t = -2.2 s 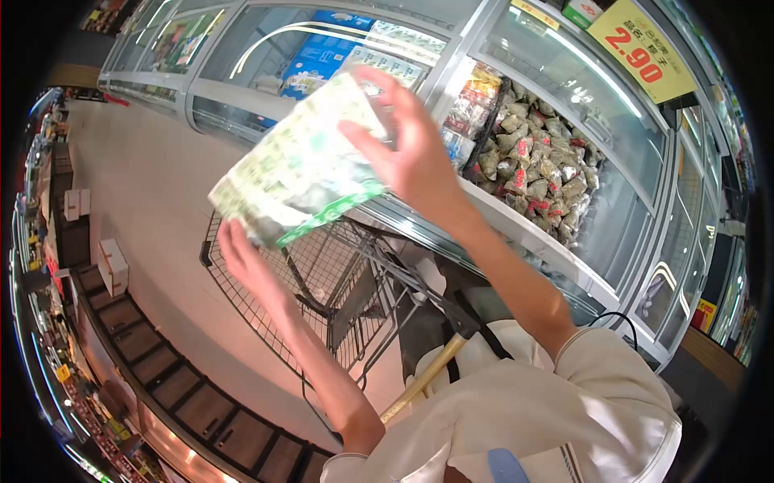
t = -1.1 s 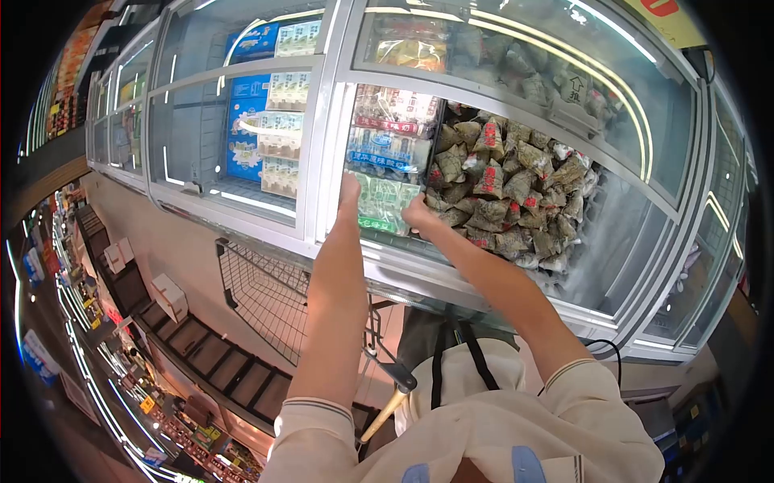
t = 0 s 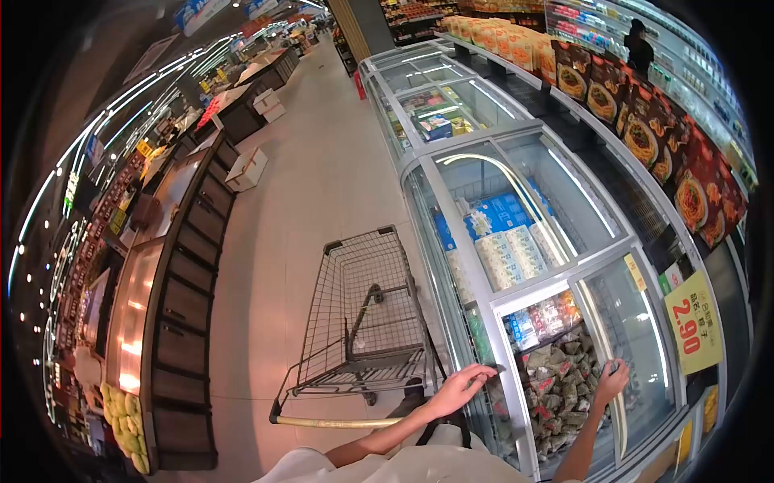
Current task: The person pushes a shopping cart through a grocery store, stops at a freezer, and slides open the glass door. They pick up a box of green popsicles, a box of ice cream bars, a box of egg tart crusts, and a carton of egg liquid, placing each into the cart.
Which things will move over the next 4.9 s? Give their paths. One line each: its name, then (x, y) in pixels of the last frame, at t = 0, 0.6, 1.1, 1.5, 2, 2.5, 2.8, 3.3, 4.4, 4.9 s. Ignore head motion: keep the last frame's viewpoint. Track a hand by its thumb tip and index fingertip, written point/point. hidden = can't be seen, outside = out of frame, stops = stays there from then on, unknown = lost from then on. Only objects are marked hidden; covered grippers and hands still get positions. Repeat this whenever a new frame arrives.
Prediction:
wire shopping cart: (360, 320) (360, 320) (362, 321) (365, 320) (376, 317) (370, 280) (363, 264) (359, 246) (350, 193) (346, 171)
sliding glass freezer door: (629, 348) (583, 361) (578, 369) (583, 360) stops
left hand: (484, 379)/(493, 370) (384, 383)/(391, 373) (297, 402)/(294, 389) (312, 425)/(300, 387) (318, 426)/(314, 394) (321, 374)/(319, 345) (318, 342)/(317, 318) (317, 300)/(315, 280) (315, 204)/(314, 196) (315, 174)/(315, 168)
right hand: (612, 363)/(618, 361) (556, 395)/(562, 398) (530, 400)/(545, 398) (359, 401)/(362, 382) (378, 390)/(372, 370) (380, 333)/(375, 317) (375, 300)/(373, 284) (374, 255)/(379, 244) (358, 178)/(362, 170) (353, 152)/(357, 147)

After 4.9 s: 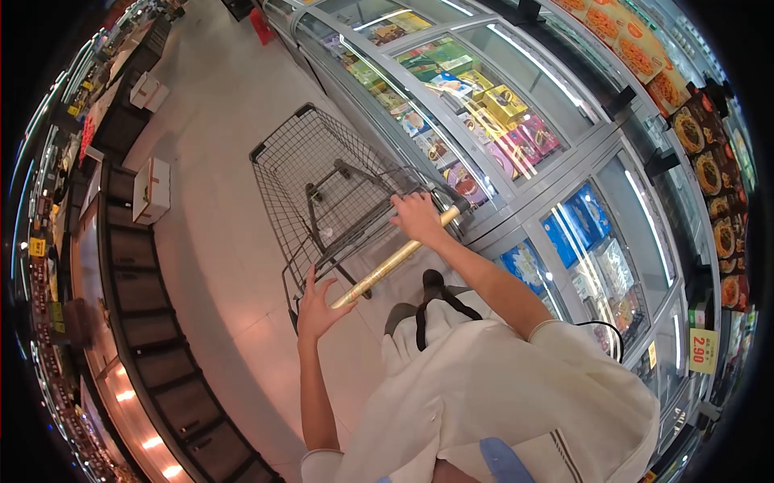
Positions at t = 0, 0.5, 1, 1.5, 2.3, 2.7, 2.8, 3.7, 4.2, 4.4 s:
wire shopping cart: (327, 196) (295, 147) (274, 120) (268, 102) (274, 77) (274, 73) (272, 73) stops
left hand: (353, 306)/(334, 282) (316, 236)/(300, 217) (285, 194)/(274, 176) (269, 175)/(262, 158) (258, 138)/(256, 124) stops
right hand: (393, 220)/(396, 203) (358, 157)/(361, 148) (333, 127)/(336, 120) (319, 113)/(322, 108) (306, 89)/(310, 82) stops

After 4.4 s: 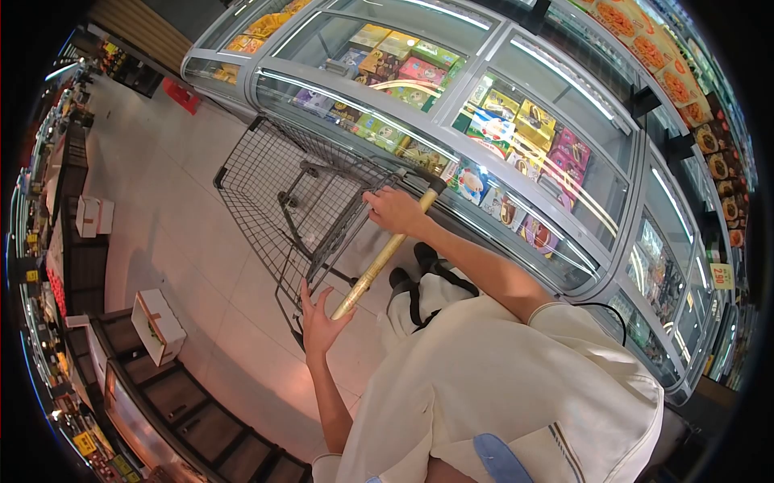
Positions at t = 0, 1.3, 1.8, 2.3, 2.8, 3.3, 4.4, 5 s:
left hand: (353, 312)/(332, 290) (353, 313)/(331, 291) (353, 313)/(331, 290) (352, 310)/(329, 289) (403, 250)/(398, 233) (454, 242)/(455, 225) (439, 233)/(439, 221) (406, 246)/(403, 233)
right hand: (372, 213)/(371, 200) (371, 213)/(370, 201) (373, 213)/(371, 201) (393, 188)/(390, 177) (544, 191)/(559, 177) stops

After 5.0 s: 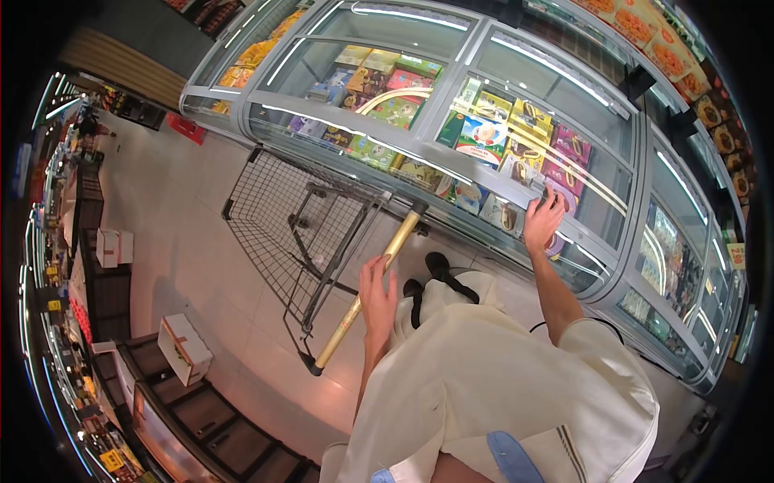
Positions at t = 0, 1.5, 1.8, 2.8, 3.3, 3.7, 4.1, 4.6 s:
wire shopping cart: (306, 234) (306, 232) (307, 232) (289, 217) (261, 211) (245, 203) (243, 194) (240, 187)
left hand: (391, 271)/(387, 259) (399, 272)/(395, 258) (407, 264)/(402, 249) (368, 249)/(361, 230) (331, 228)/(316, 207) (299, 210)/(285, 192) (289, 200)/(275, 190) (268, 186)/(267, 183)
right hand: (540, 199)/(550, 184) (536, 192)/(548, 182) (532, 190)/(548, 180) (380, 201)/(375, 189) (332, 176)/(332, 173) (304, 163)/(305, 159) (295, 162)/(297, 160) (290, 160)/(292, 157)

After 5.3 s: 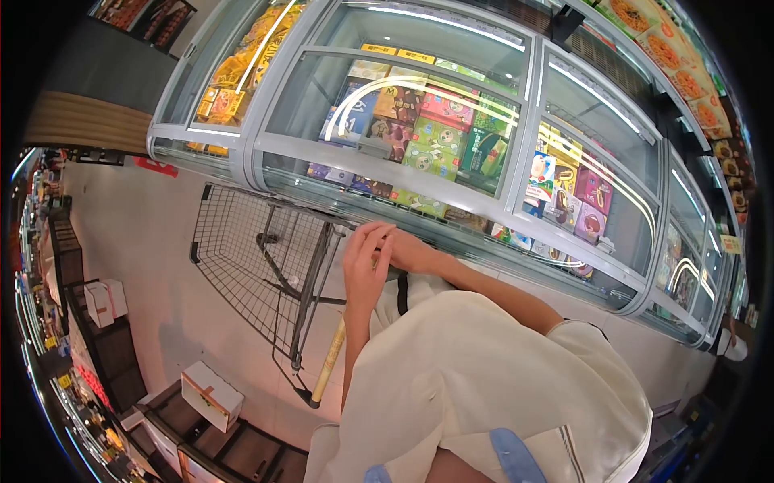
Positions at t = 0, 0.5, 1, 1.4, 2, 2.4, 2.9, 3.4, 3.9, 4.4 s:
wire shopping cart: (269, 268) (253, 247) stops
sliding glass freezer door: (393, 118) (393, 118) (393, 118) (393, 118) (393, 118) (393, 118) (396, 112) (394, 101) (403, 82) (409, 65)
left hand: (386, 240)/(387, 229) (340, 217)/(345, 208) (387, 207)/(395, 199) (436, 208)/(443, 202) (395, 168)/(379, 139) (416, 176)/(379, 147) (425, 174)/(380, 147) (429, 159)/(387, 126) (432, 143)/(396, 105) (441, 127)/(402, 89)
right hand: (375, 259)/(366, 244) (439, 269)/(433, 263) (481, 301)/(474, 291) (494, 289)/(486, 281) (519, 235)/(510, 229) (495, 214)/(487, 209) (467, 199)/(476, 177) (467, 184)/(476, 159) (486, 160)/(481, 138) (490, 144)/(485, 121)

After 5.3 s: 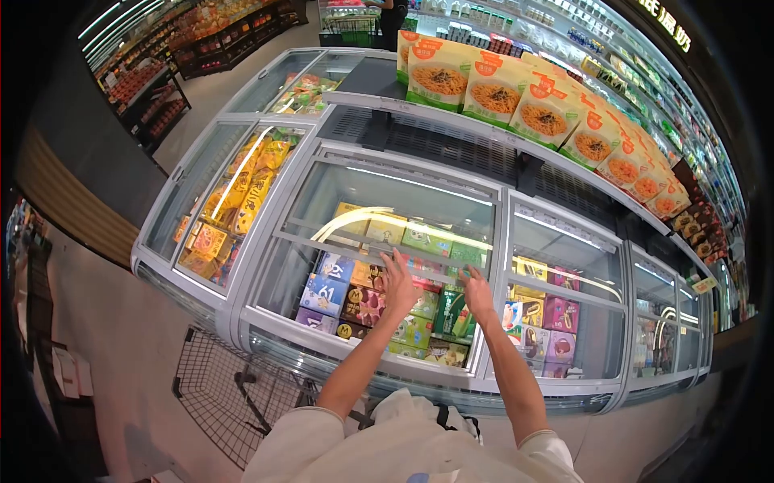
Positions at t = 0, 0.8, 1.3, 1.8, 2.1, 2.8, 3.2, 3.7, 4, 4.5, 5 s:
sliding glass freezer door: (391, 217) (395, 209) (395, 212) (399, 217) (400, 217) (406, 222) stops
left hand: (420, 288)/(393, 250) (421, 264)/(399, 228) (421, 263)/(405, 231) (404, 250)/(403, 236) (402, 247)/(405, 231) (406, 257)/(407, 235) (411, 255)/(414, 239) (435, 288)/(433, 279) (451, 280)/(447, 279) (453, 273)/(448, 262) (453, 272)/(447, 260)
right hand: (469, 289)/(461, 271) (467, 266)/(464, 249) (468, 264)/(465, 248) (460, 266)/(465, 247) (462, 268)/(465, 248) (467, 273)/(465, 247) (467, 272)/(465, 247) (448, 294)/(454, 283) (464, 282)/(476, 284) (484, 275)/(483, 285) (476, 283)/(479, 293)

